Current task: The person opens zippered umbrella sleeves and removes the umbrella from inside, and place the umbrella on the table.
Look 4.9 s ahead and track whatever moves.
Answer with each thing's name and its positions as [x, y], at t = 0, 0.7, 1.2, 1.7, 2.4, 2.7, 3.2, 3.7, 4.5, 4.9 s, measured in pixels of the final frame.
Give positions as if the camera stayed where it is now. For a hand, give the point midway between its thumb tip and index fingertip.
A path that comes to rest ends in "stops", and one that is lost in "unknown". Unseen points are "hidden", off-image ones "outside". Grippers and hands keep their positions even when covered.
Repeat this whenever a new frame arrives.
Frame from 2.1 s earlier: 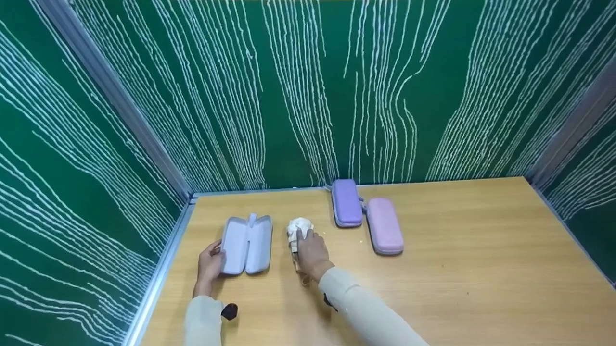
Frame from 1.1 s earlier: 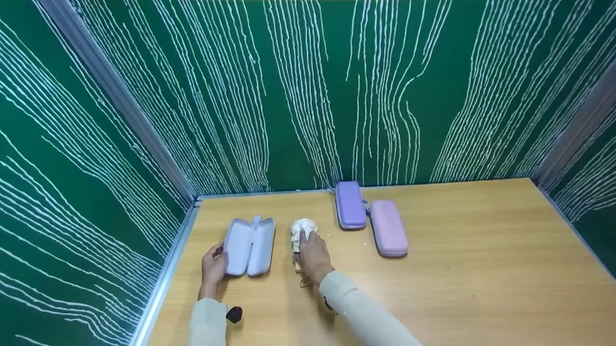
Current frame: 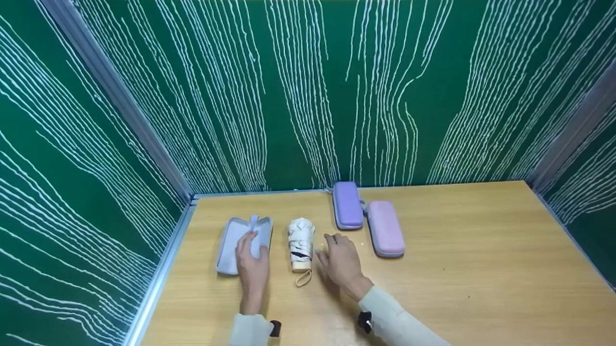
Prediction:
purple zippered umbrella case: [347, 205] [347, 205] [347, 205] [347, 205] [347, 205] [349, 206] [348, 206] [348, 211] [346, 215] [345, 220]
left hand: [273, 237] [323, 239] [349, 236] [361, 233] [372, 229] [374, 230] [372, 230] [370, 231] [365, 233] [364, 235]
right hand: [334, 241] [360, 240] [373, 237] [381, 235] [387, 229] [385, 229] [382, 224] [382, 222] [381, 218] [380, 217]

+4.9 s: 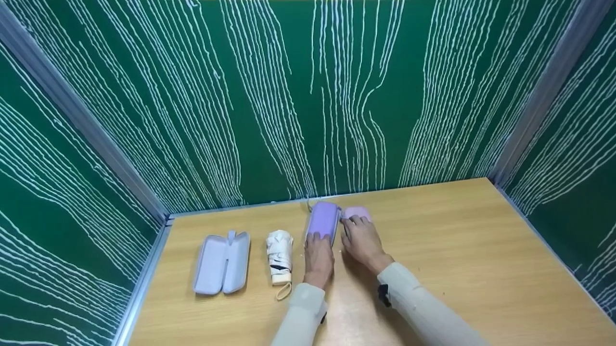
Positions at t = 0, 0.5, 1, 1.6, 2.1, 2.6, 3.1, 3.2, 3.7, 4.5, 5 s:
purple zippered umbrella case: [321, 228] [321, 231] [320, 236] [320, 240] [322, 243] [321, 245] [321, 246] [321, 246] [321, 249] [322, 256] [323, 259]
left hand: [341, 241] [339, 242] [336, 246] [336, 251] [336, 255] [337, 254] [335, 254] [335, 254] [335, 255] [336, 262] [335, 264]

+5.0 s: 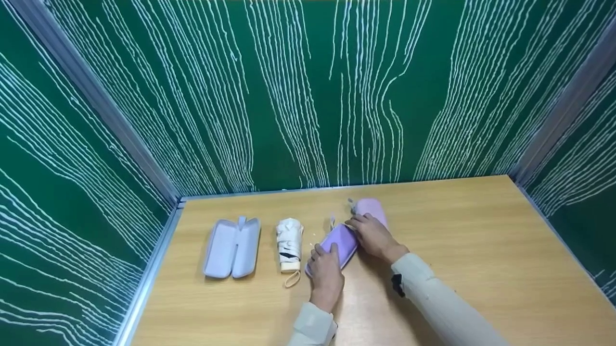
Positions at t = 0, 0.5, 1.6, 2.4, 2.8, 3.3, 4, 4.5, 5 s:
purple zippered umbrella case: [334, 250] [335, 253] [336, 263] stops
left hand: [346, 256] [345, 258] [345, 268] stops
right hand: [362, 224] [361, 225] [356, 233] [356, 236] [356, 238] [357, 238] [359, 238] [368, 235] [372, 237]

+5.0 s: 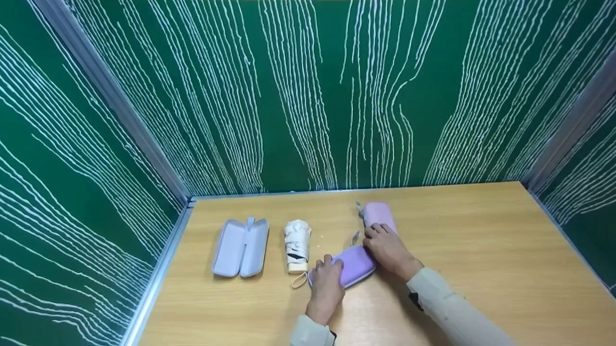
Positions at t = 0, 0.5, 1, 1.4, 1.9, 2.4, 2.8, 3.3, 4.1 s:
right hand: [380, 240] [381, 242] [383, 245] [385, 246] [387, 249] [389, 252] [391, 257] [390, 257] [381, 263]

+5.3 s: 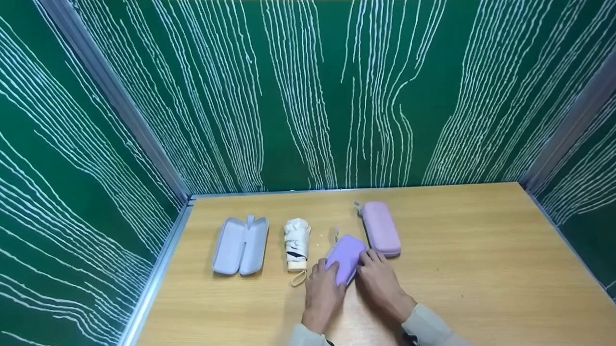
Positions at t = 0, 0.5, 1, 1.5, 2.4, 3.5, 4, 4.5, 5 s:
right hand: [374, 265] [375, 266] [374, 266] [373, 265] [374, 266] [377, 275] stops

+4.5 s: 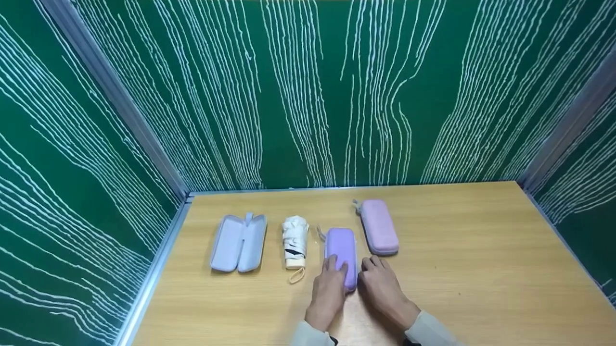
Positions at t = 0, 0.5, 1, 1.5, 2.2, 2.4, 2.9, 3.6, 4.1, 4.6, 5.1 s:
left hand: [358, 272] [361, 271] [361, 272] [365, 272] [366, 277] [367, 274] [368, 271] [369, 269] [370, 267] stops

